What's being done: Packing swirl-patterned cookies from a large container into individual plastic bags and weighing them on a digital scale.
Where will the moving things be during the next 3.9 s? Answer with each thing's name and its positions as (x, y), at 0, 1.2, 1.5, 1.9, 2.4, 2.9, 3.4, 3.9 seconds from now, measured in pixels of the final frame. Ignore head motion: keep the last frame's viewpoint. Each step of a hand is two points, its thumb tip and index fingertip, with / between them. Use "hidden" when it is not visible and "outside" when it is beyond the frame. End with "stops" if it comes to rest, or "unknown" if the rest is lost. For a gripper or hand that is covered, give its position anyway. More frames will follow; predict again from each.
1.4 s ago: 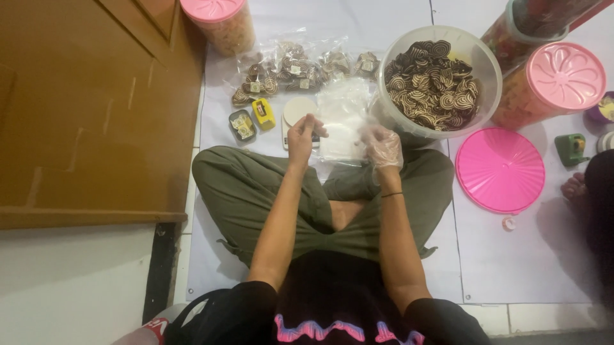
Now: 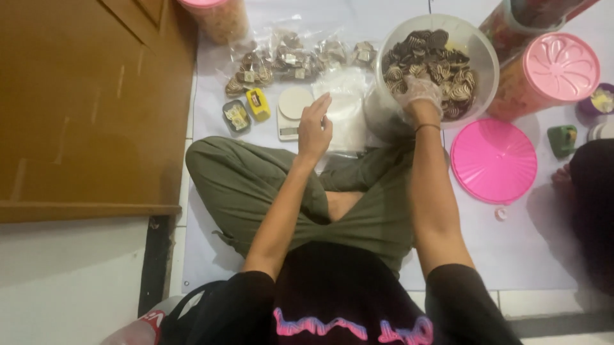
clear plastic bag: (338, 125) (352, 113) (355, 113) (358, 119) (354, 118) stops
swirl-patterned cookies: hidden (418, 65) (356, 95) (358, 109) hidden hidden hidden hidden
left hand: (324, 119)/(331, 97) (340, 104)/(346, 83) (348, 102)/(355, 78) (347, 106)/(362, 87) (341, 114)/(350, 89) (340, 118)/(350, 94) (342, 115)/(352, 90) (340, 110)/(345, 91)
right hand: (393, 94)/(402, 79) (404, 64)/(409, 56) (358, 99)/(360, 95) (368, 112)/(371, 116) (401, 92)/(405, 76) (396, 100)/(395, 90) (402, 92)/(397, 91) (420, 67)/(420, 62)

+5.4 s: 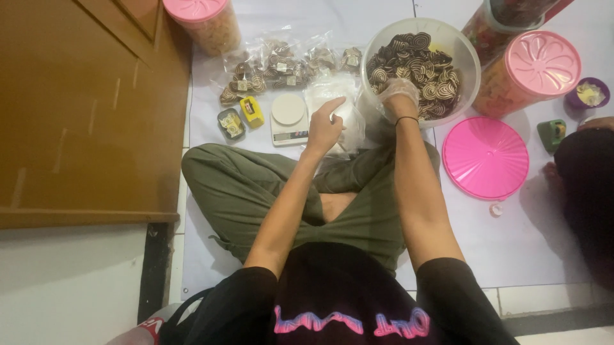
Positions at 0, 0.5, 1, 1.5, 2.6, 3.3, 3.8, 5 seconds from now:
swirl-patterned cookies: hidden hidden (406, 77) (344, 111) hidden hidden hidden hidden
swirl-patterned cookies: hidden hidden hidden hidden hidden (397, 78) (350, 113) hidden
right hand: (383, 94)/(385, 95) (395, 85)/(393, 87) (399, 66)/(398, 67) (346, 118)/(344, 109) (382, 99)/(383, 94) (386, 80)/(385, 76) (349, 111)/(345, 108) (391, 93)/(386, 92)

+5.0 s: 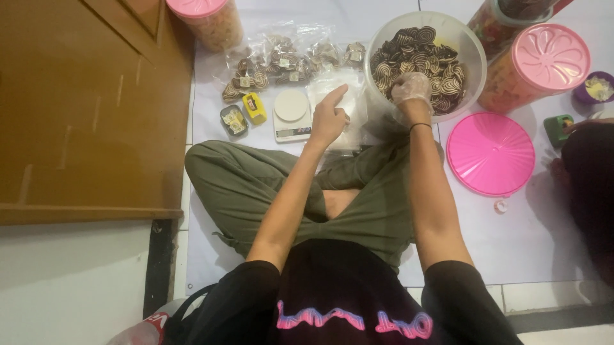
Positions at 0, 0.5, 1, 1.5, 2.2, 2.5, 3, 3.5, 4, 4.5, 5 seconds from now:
swirl-patterned cookies: (396, 84) (406, 72) (342, 97) hidden hidden hidden hidden hidden hidden hidden hidden
swirl-patterned cookies: hidden hidden hidden hidden hidden hidden (394, 66) (355, 103) hidden hidden hidden
right hand: (396, 88)/(390, 87) (398, 72)/(398, 72) (345, 102)/(349, 100) (386, 76)/(385, 69) (382, 81)/(380, 80) (394, 78)/(389, 75) (388, 61)/(385, 62) (351, 100)/(352, 95) (393, 95)/(394, 95) (383, 94)/(387, 92) (380, 93)/(382, 92)

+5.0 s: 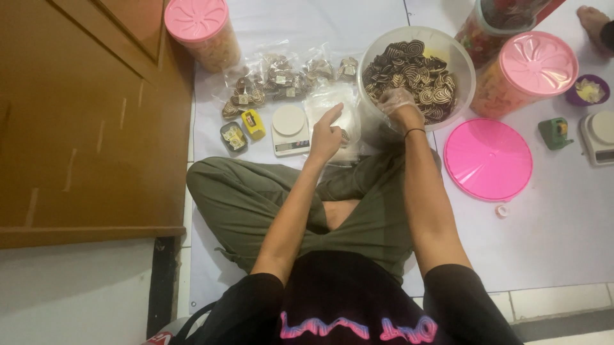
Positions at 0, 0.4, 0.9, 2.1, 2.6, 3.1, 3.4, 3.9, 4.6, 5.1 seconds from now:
swirl-patterned cookies: hidden hidden hidden (406, 88) (346, 108) hidden hidden hidden hidden hidden
left hand: (335, 135)/(343, 106) (336, 134)/(343, 105) (335, 133)/(343, 104) (334, 123)/(338, 96) (329, 121)/(332, 94) (327, 126)/(332, 98) (331, 129)/(337, 101) stops
right hand: (376, 106)/(377, 106) (373, 107)/(369, 103) (366, 108)/(370, 107) (392, 92)/(394, 89) (344, 109)/(346, 109) (383, 96)/(388, 90) (385, 111)/(389, 104) (388, 107)/(388, 105) (387, 112)/(389, 111) (387, 97)/(386, 98)

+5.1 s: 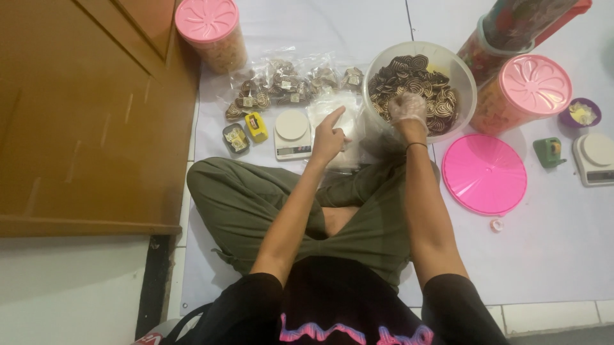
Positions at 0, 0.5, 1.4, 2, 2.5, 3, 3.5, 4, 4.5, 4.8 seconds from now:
swirl-patterned cookies: (399, 99) (356, 116) hidden hidden hidden hidden hidden hidden hidden hidden
right hand: (391, 106)/(390, 106) (349, 111)/(347, 109) (396, 115)/(397, 110) (402, 116)/(403, 117) (404, 113)/(406, 110) (393, 119)/(392, 115) (392, 120)/(395, 116) (388, 120)/(394, 117) (397, 105)/(395, 99) (398, 97)/(397, 93)

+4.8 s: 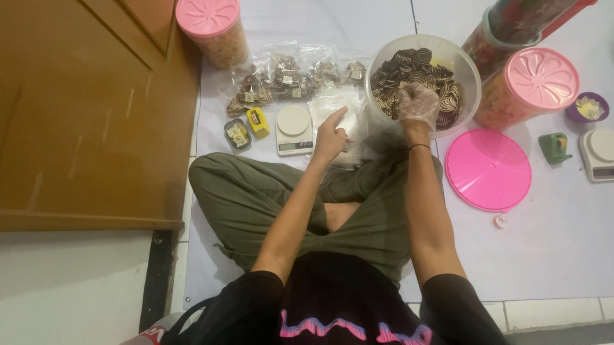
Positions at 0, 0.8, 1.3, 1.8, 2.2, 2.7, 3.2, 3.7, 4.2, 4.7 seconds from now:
clear plastic bag: (350, 137) (350, 135) (348, 134) (351, 137) (353, 138) (351, 140) (346, 138) (339, 132) (332, 127) (294, 126)
swirl-patterned cookies: (409, 91) (346, 121) hidden hidden hidden hidden hidden hidden hidden hidden
swirl-patterned cookies: hidden hidden hidden hidden hidden (385, 99) (348, 129) hidden hidden hidden
left hand: (340, 134)/(346, 108) (340, 130)/(347, 104) (337, 134)/(344, 105) (340, 135)/(347, 106) (343, 135)/(349, 107) (342, 135)/(348, 108) (336, 135)/(342, 106) (324, 122)/(326, 97) (257, 145)/(259, 135) (259, 147)/(260, 137)
right hand: (402, 93)/(401, 89) (347, 122)/(351, 118) (387, 97)/(390, 91) (397, 115)/(395, 108) (392, 117)/(394, 114) (378, 96)/(378, 89) (344, 127)/(340, 119) (349, 131)/(353, 134) (334, 115)/(341, 121) (305, 118)/(307, 124)

